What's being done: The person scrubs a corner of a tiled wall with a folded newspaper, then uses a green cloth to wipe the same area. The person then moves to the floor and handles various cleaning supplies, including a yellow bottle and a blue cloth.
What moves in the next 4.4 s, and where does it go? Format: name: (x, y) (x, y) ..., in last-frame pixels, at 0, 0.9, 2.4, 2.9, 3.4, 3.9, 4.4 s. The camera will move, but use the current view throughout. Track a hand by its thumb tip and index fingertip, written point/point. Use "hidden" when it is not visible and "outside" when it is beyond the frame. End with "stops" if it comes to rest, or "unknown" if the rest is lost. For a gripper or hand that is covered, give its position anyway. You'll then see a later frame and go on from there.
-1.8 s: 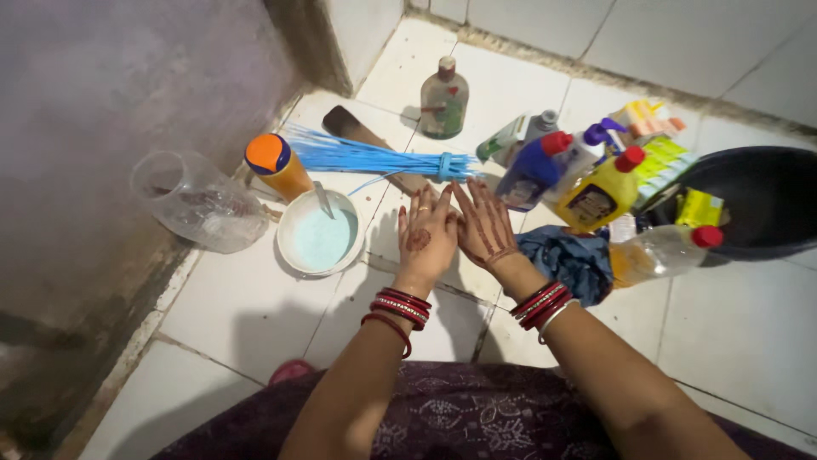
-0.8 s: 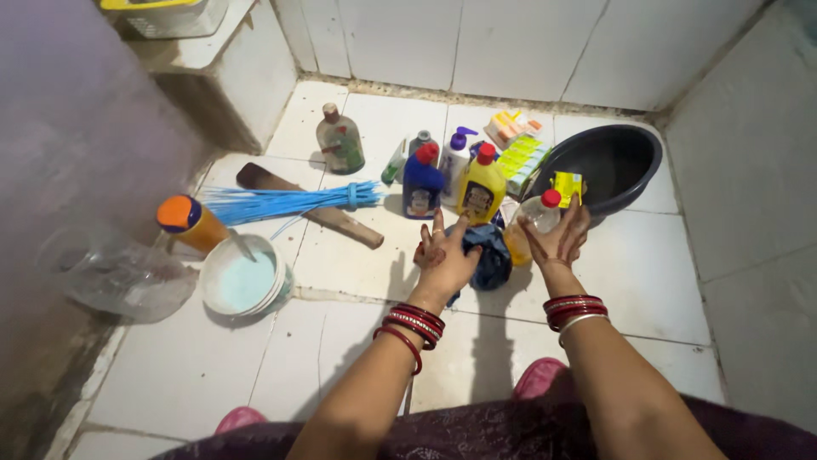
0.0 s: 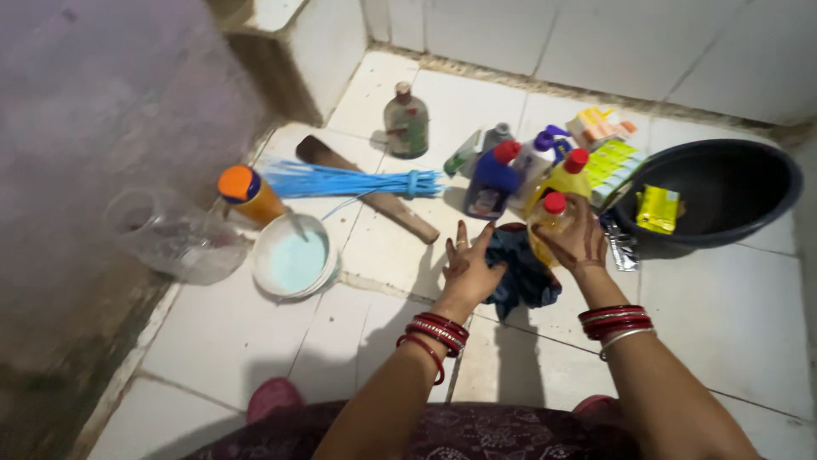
clear red-capped bottle of orange liquid: (550, 227) (421, 260) (429, 271) stops
large clear plastic jar: (176, 236) (176, 236) (176, 236) (153, 225) (225, 95) (262, 121) (256, 137)
orange bottle with blue-rimmed cap: (250, 195) (250, 195) (250, 195) (250, 195) (250, 195) (250, 195) (238, 212)
left hand: (506, 268)/(492, 224) (401, 278)/(386, 253) (248, 237)/(191, 223) (175, 221)/(134, 202) (222, 102)/(222, 93) (249, 141)/(232, 104) (272, 221)/(231, 183)
right hand: (535, 228)/(565, 196) (408, 261)/(423, 222) (341, 264)/(337, 224) (323, 269)/(318, 232) (299, 210)/(289, 174) (297, 189)/(285, 154) (297, 206)/(285, 168)

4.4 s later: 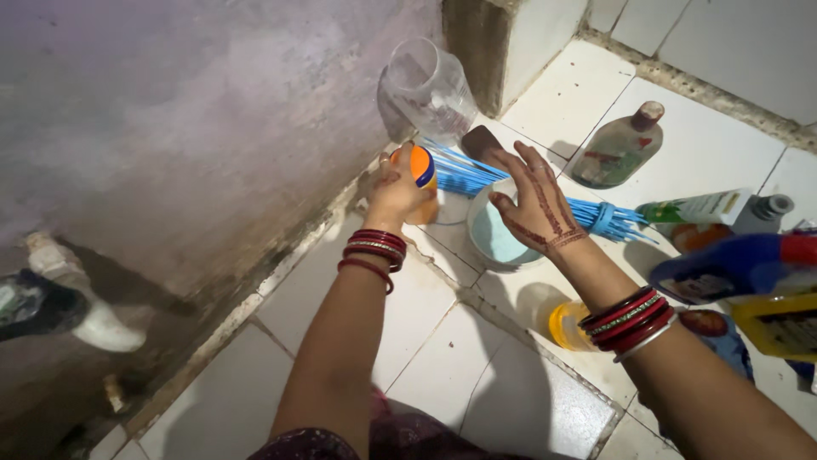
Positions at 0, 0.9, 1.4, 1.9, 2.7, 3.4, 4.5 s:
orange bottle with blue-rimmed cap: (416, 179) (509, 278) (599, 336) (565, 382) (539, 332) stops
yellow cleaner bottle with red cap: (776, 326) (776, 326) (776, 326) (776, 326) (776, 326) (776, 326) (794, 293)
dark blue patterned cloth: (715, 339) (715, 339) (715, 339) (715, 339) (715, 339) (715, 339) (673, 344)
left hand: (436, 194)/(407, 140) (525, 263)/(521, 184) (603, 343)/(613, 275) (599, 384)/(591, 294) (719, 331)/(688, 269) outside (742, 319)/(704, 301)
right hand: (494, 197)/(495, 150) (606, 282)/(625, 225) (703, 358)/(729, 312) (733, 401)/(753, 350) (765, 388)/(787, 326) outside (805, 312)/outside

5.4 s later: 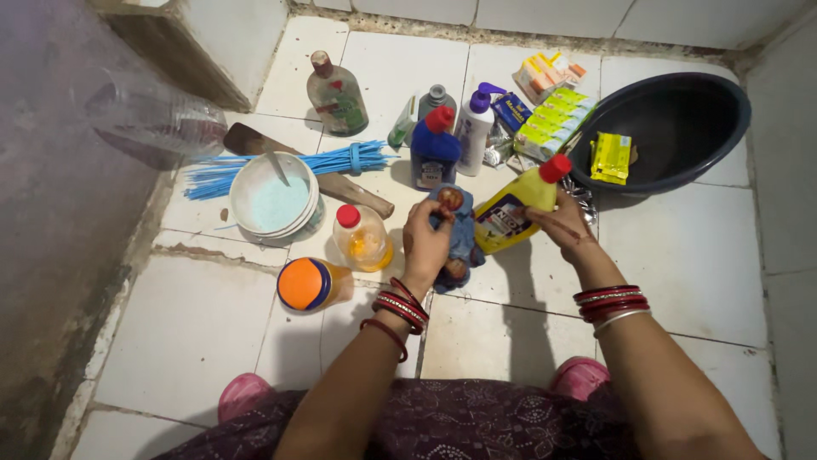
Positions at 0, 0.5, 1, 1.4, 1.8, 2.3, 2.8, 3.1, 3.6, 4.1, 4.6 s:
yellow cleaner bottle with red cap: (517, 208) (504, 205) (505, 208) (521, 191) (517, 199) (502, 212) (516, 191) (505, 212) (507, 237) (508, 256) (509, 223)
dark blue patterned cloth: (452, 233) (444, 230) (446, 227) (481, 219) (472, 210) (465, 234) (473, 236) (468, 205) (456, 248) (508, 200) (465, 199)
left hand: (449, 219)/(444, 212) (453, 239)/(430, 223) (441, 212)/(429, 208) (490, 192)/(483, 181) (501, 193)/(490, 176) (460, 212)/(455, 202) (523, 211)/(516, 182) (480, 175)/(466, 149) (505, 183)/(465, 162) (521, 151)/(525, 148) (479, 74)/(471, 93)
right hand: (520, 214)/(525, 198) (510, 213)/(523, 187) (514, 218)/(523, 182) (505, 212)/(521, 185) (501, 216)/(518, 189) (499, 230)/(509, 199) (512, 208)/(512, 190) (502, 211)/(503, 191) (490, 237)/(511, 203) (513, 228)/(499, 215) (479, 256)/(522, 153)

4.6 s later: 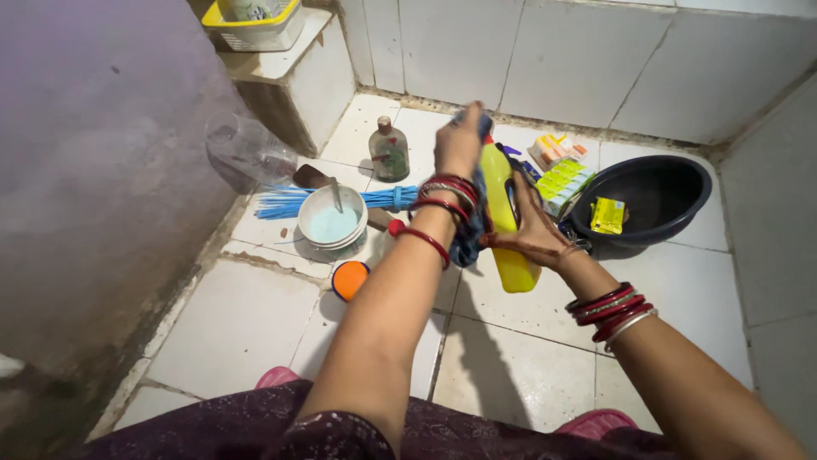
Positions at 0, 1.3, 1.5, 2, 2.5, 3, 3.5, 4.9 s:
yellow cleaner bottle with red cap: (506, 217) (565, 169) (551, 191) (532, 207) (511, 218) (562, 178) (537, 193) (525, 165)
dark blue patterned cloth: (472, 198) (507, 205) (497, 184) (473, 180) (514, 162) (516, 239) (494, 248) (509, 271)
left hand: (488, 108)/(483, 125) (574, 203)/(551, 158) (554, 141)/(523, 109) (549, 115)/(497, 98) (534, 109)/(538, 103) (527, 160)/(539, 166) (541, 151)/(493, 135) (453, 196)/(477, 168)
right hand: (481, 243)/(519, 170) (603, 169)/(551, 150) (589, 172)/(546, 152) (562, 180)/(520, 173) (537, 187)/(511, 187) (582, 145)/(550, 150) (559, 156)/(538, 159) (558, 150)/(532, 148)

